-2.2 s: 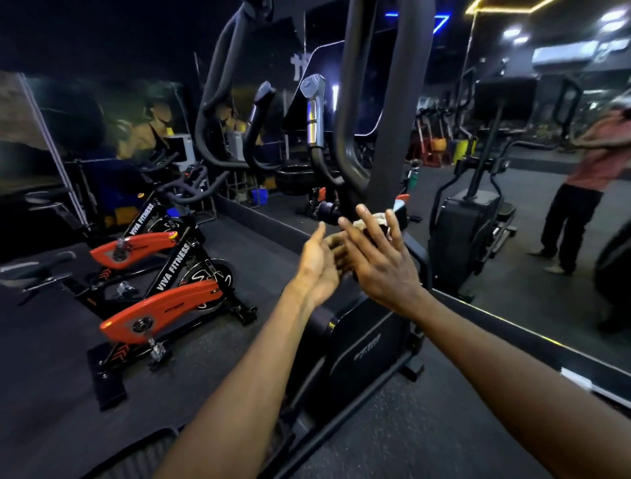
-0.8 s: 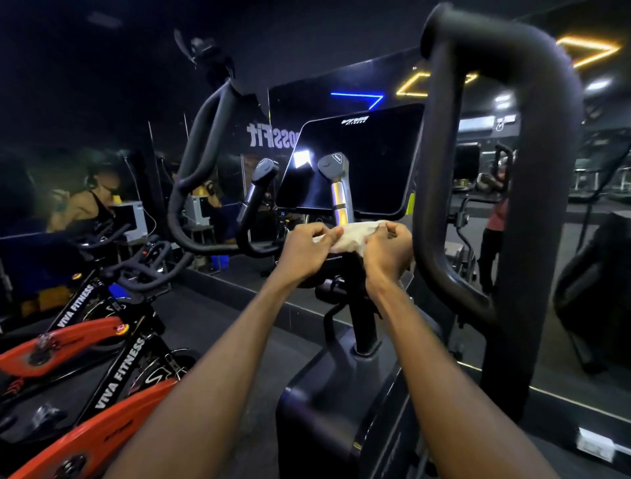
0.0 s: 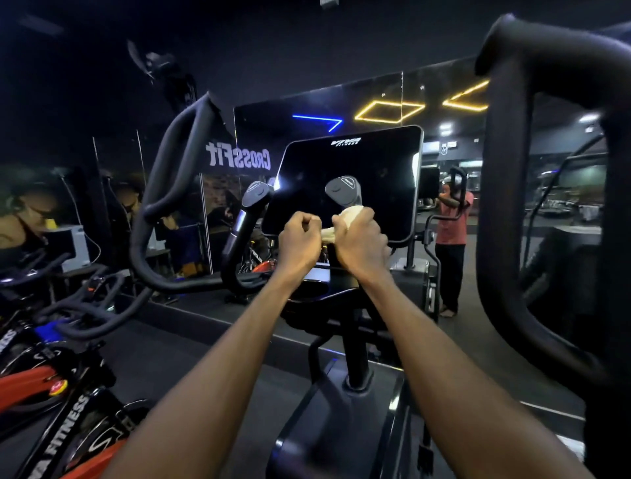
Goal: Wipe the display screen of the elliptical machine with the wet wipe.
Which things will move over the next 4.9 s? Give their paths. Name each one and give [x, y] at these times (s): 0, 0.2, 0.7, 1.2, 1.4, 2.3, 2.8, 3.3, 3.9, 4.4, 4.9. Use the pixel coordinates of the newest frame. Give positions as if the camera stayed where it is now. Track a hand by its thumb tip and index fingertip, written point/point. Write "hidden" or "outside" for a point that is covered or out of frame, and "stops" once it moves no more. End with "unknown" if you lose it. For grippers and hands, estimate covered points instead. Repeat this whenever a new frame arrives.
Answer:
white wet wipe: [343, 219] [348, 229] [357, 196] [359, 183] [339, 183] [316, 190] [360, 180] [354, 213] [352, 228] [368, 231] [360, 278]
left hand: [314, 218]/[320, 225] [326, 200]/[326, 202] [344, 176]/[353, 179] [344, 168]/[352, 187] [332, 156]/[340, 178] [282, 161]/[303, 181] [311, 152]/[324, 173] [323, 169]/[330, 187] [332, 178]/[329, 189] [341, 195]/[348, 217] [341, 206]/[365, 234]
right hand: [339, 215]/[361, 221] [339, 224]/[360, 231] [343, 193]/[347, 212] [351, 169]/[347, 188] [346, 174]/[349, 183] [335, 178]/[338, 183] [349, 171]/[322, 200] [356, 192]/[332, 232] [342, 240]/[363, 225] [374, 219]/[343, 250] [350, 262]/[360, 268]

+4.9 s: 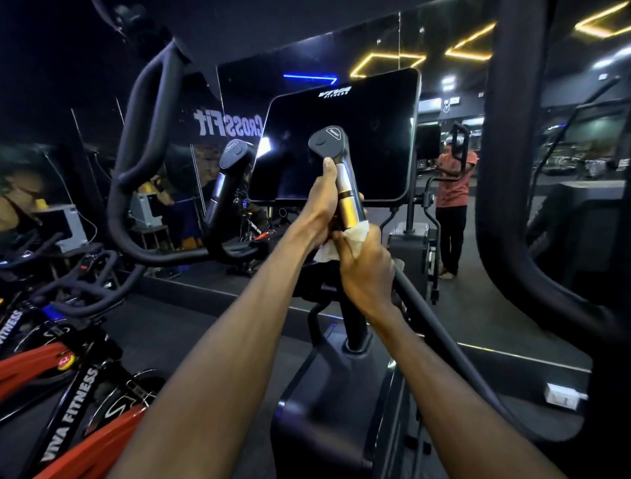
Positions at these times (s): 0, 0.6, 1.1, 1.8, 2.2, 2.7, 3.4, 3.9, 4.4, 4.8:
white wet wipe: [350, 239] [382, 260] [383, 267] [392, 266] [393, 266] [352, 270] [356, 237] [343, 306] [220, 440] outside
left hand: [328, 160]/[355, 191] [325, 163]/[347, 180] [324, 166]/[349, 184] [324, 166]/[346, 183] [333, 159]/[353, 186] [335, 164]/[352, 196] [330, 197]/[345, 222] [326, 274]/[331, 278] [196, 419]/[202, 430] outside
right hand: [338, 222]/[350, 229] [365, 251]/[349, 262] [370, 259]/[357, 264] [372, 268]/[363, 256] [369, 268]/[362, 260] [360, 250]/[352, 245] [347, 239]/[369, 226] [351, 297]/[359, 291] [212, 398]/[181, 435] outside

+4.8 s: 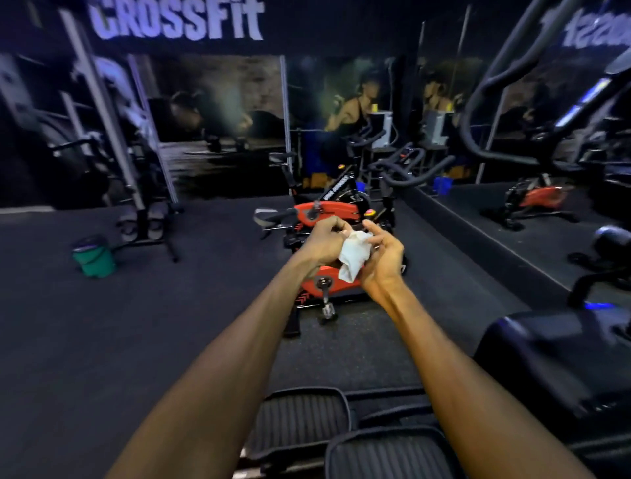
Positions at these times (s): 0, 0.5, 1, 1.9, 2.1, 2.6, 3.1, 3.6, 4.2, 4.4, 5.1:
white wet wipe: [354, 254] [140, 270] [103, 245] [195, 180] [222, 175] [307, 167] [391, 154] [482, 147] [601, 103] [580, 103] [593, 99]
left hand: [340, 236]/[345, 237] [136, 259]/[139, 277] [93, 229]/[102, 232] [194, 167]/[190, 165] [226, 164]/[222, 162] [309, 150]/[310, 150] [395, 136]/[397, 133] [489, 123]/[494, 120] [589, 89]/[605, 113] [590, 88]/[571, 118] [582, 96]/[602, 106]
right hand: [355, 240]/[349, 232] [150, 256]/[147, 266] [118, 236]/[114, 243] [205, 170]/[200, 175] [222, 166]/[224, 170] [319, 160]/[316, 162] [398, 154]/[395, 150] [490, 150]/[486, 149] [603, 111]/[592, 118] [619, 119]/[603, 121] [603, 125]/[592, 122]

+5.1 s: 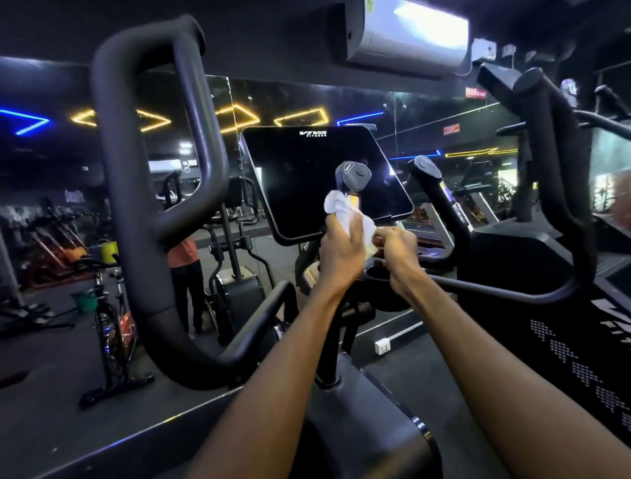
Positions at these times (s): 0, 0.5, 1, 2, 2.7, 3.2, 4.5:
white wet wipe: [349, 215] [351, 197] [360, 168] [379, 163] [367, 174] [383, 169] [366, 231]
left hand: [355, 213]/[347, 221] [362, 204]/[333, 192] [354, 155]/[361, 174] [369, 164]/[357, 169] [382, 190]/[376, 183] [344, 188]/[340, 181] [358, 167]/[343, 194]
right hand: [375, 236]/[370, 236] [376, 254]/[370, 249] [360, 220]/[336, 237] [367, 223]/[337, 241] [387, 187]/[373, 187] [401, 158]/[394, 161] [362, 219]/[333, 241]

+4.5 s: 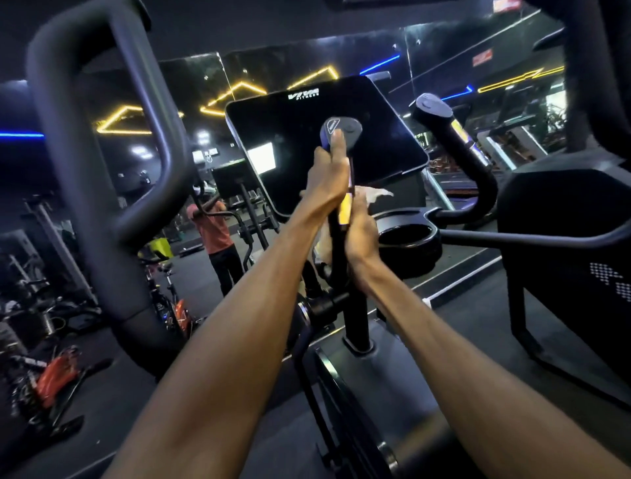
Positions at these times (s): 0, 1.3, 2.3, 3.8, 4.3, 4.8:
white wet wipe: [363, 198] [329, 295] [354, 320] [344, 258] [335, 225] [329, 149]
left hand: [340, 126]/[336, 159] [331, 144]/[341, 177] [317, 259]/[329, 272] [325, 270]/[340, 264] [328, 232]/[354, 237] [320, 147]/[347, 168]
right hand: [356, 185]/[327, 215] [348, 266]/[322, 268] [363, 288]/[337, 296] [322, 194]/[344, 184] [329, 187]/[342, 185] [358, 183]/[353, 201]

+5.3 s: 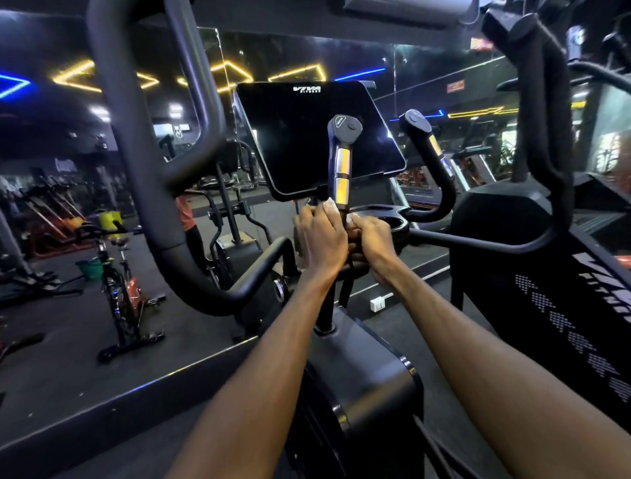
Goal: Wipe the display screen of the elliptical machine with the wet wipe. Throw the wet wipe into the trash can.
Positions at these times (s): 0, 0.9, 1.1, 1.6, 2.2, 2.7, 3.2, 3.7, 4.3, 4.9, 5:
white wet wipe: [335, 208] outside outside hidden hidden hidden hidden hidden hidden hidden hidden
left hand: [327, 204]/[337, 221] outside outside unknown
right hand: [352, 215]/[348, 231] outside outside unknown

